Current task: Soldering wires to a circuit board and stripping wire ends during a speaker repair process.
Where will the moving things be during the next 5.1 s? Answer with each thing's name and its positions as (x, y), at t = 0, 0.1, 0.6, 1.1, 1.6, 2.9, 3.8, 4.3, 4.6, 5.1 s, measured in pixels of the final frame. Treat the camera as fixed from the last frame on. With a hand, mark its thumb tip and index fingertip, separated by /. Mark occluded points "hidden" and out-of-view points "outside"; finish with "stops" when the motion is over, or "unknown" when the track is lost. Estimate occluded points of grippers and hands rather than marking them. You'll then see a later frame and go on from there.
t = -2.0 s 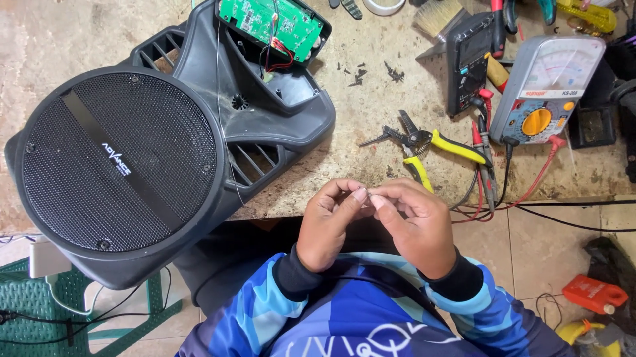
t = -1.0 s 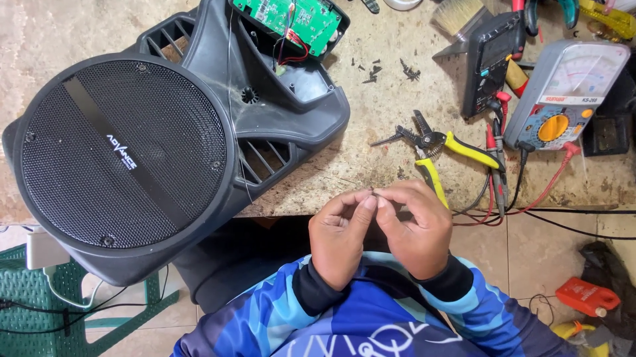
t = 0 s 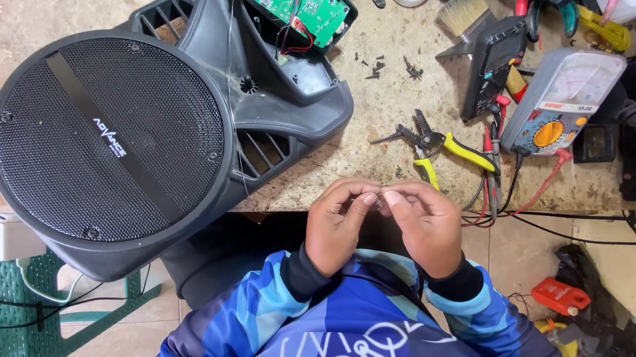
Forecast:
thin dark adapter cable: (380, 200) (379, 202) (383, 207) (377, 200) (369, 195) (375, 199) (365, 193) (369, 197) (384, 204) (379, 208)
yellow-handled wire stripper: (432, 147) (432, 147) (432, 147) (432, 147) (432, 147) (432, 147) (432, 147) (432, 147) (432, 147) (459, 150)
left hand: (371, 192)/(375, 190) (373, 195)/(375, 193) (380, 204)/(378, 202) (373, 199)/(368, 198) (357, 186)/(365, 193) (362, 191)/(368, 194) (345, 183)/(355, 188) (349, 187)/(360, 198) (373, 210)/(379, 193) (364, 219)/(373, 195)
right hand: (391, 196)/(383, 194) (388, 198)/(381, 195) (390, 206)/(386, 205) (386, 199)/(379, 200) (386, 191)/(380, 193) (386, 195)/(378, 194) (374, 200)/(386, 167) (379, 206)/(368, 208) (400, 202)/(403, 186) (447, 183)/(460, 178)

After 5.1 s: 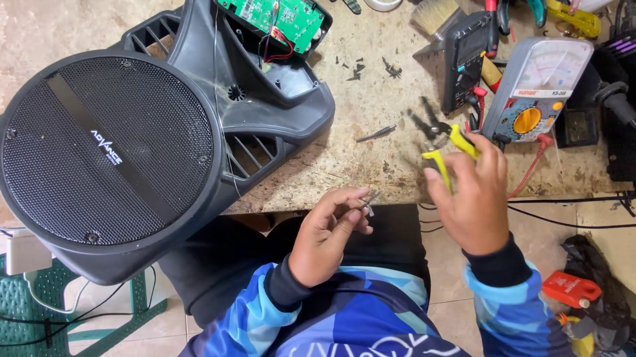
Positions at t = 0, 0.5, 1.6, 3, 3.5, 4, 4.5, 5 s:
thin dark adapter cable: (369, 200) (377, 218) (370, 233) (360, 227) (362, 237) (360, 237) (349, 228) (349, 233)
yellow-handled wire stripper: (442, 141) (402, 238) (382, 251) (387, 252) (383, 256) (381, 256) (389, 224) (379, 208)
left hand: (355, 211)/(361, 188) (360, 224)/(367, 218) (354, 238)/(363, 234) (350, 231)/(348, 223) (354, 237)/(351, 236) (351, 238)/(351, 239) (344, 230)/(346, 231) (347, 236)/(349, 232)
right hand: (433, 173)/(446, 167) (421, 263)/(391, 235) (400, 277)/(378, 243) (409, 276)/(373, 266) (405, 280)/(371, 265) (398, 276)/(376, 259) (398, 250)/(376, 231) (353, 231)/(352, 216)

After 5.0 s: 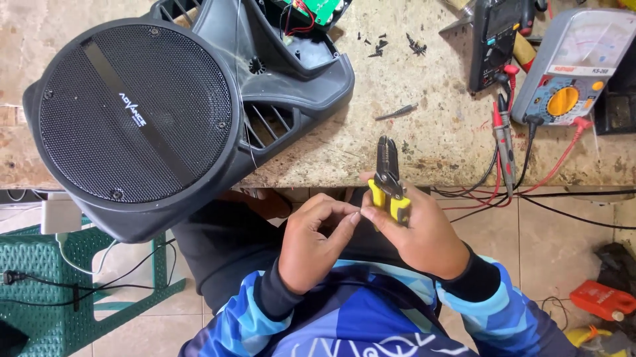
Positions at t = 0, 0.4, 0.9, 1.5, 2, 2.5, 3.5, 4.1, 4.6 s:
thin dark adapter cable: (358, 211) (348, 194) (348, 181) (344, 179) (344, 180) (344, 179) (311, 178) (336, 177) (339, 181)
yellow-handled wire stripper: (390, 188) (376, 193) (373, 209) (368, 211) (365, 213) (365, 215) (432, 183) (367, 217) (364, 218)
left hand: (356, 214)/(357, 211) (340, 196)/(342, 197) (341, 183)/(341, 182) (341, 185)/(337, 184) (340, 184)/(335, 185) (342, 185)/(336, 185) (306, 182)/(313, 186) (332, 184)/(330, 178) (332, 191)/(336, 183)
right hand: (362, 210)/(362, 195) (377, 208)/(353, 214) (378, 223)/(353, 229) (372, 225)/(362, 250) (367, 226)/(360, 246) (364, 230)/(352, 226) (423, 197)/(406, 173) (368, 237)/(348, 206) (364, 234)/(347, 223)

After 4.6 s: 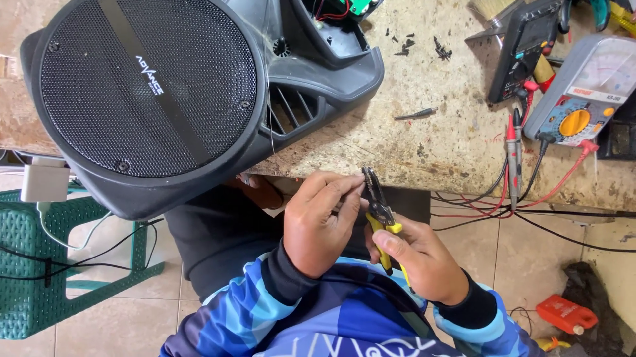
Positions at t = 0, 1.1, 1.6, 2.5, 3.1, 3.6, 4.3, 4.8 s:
thin dark adapter cable: (364, 178) (358, 181) (359, 183) (367, 194) (376, 259) (401, 85) (364, 120) hidden
yellow-handled wire stripper: (383, 217) (379, 219) (390, 222) (455, 143) (461, 143) stops
left hand: (356, 187)/(361, 179) (351, 187)/(355, 183) (348, 189)/(349, 182) (364, 198)/(368, 191) (371, 296)/(407, 279) (449, 209)/(459, 205) (408, 158)/(403, 147) (396, 158)/(389, 154)
right hand: (380, 234)/(359, 220) (371, 235)/(358, 205) (395, 225)/(387, 205) (427, 178)/(440, 150) (438, 209)/(420, 195) outside (433, 163)/(429, 163) (316, 113)/(309, 95)

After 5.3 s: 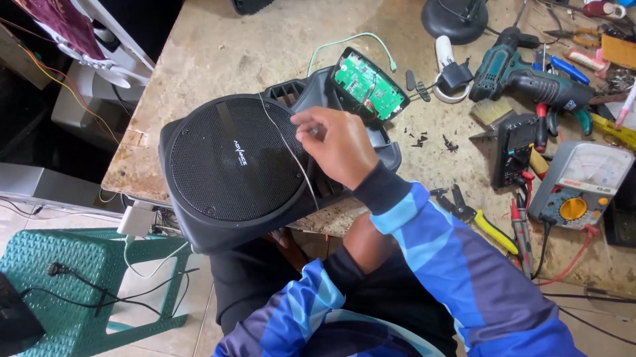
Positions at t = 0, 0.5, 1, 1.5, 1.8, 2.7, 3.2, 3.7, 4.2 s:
thin silver solder wire: (291, 151) (304, 169) (324, 136) (369, 242) (391, 293) (403, 294) (407, 295) (399, 296) (404, 288)
black soldering iron: outside outside outside outside outside outside outside outside (521, 244)
left hand: (403, 231)/(396, 222) (396, 244)/(394, 232) (321, 297)/(322, 280) (402, 255)/(407, 246) (404, 236)/(405, 235) (409, 246)/(407, 248) (419, 244)/(418, 238) (414, 240)/(417, 235) (419, 226)/(412, 230)
right hand: (304, 133)/(296, 121) (277, 96)/(287, 84) (313, 170)/(307, 166) (377, 283)/(381, 296) (432, 263)/(432, 250) outside outside outside (532, 259)/(535, 246)

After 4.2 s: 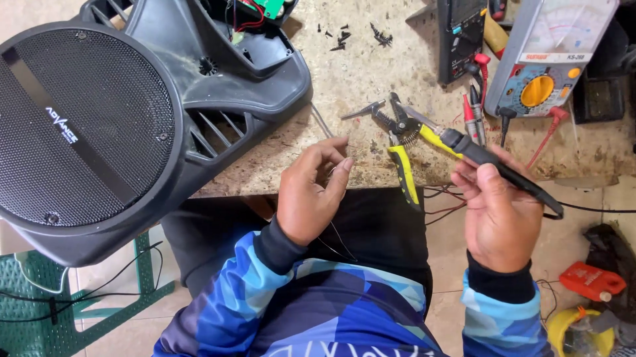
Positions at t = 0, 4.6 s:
thin dark adapter cable: (323, 123) (323, 70)
thin silver solder wire: (340, 240) (367, 209)
left hand: (348, 163)/(340, 169) (362, 94)/(357, 102)
right hand: (487, 169)/(491, 151) outside

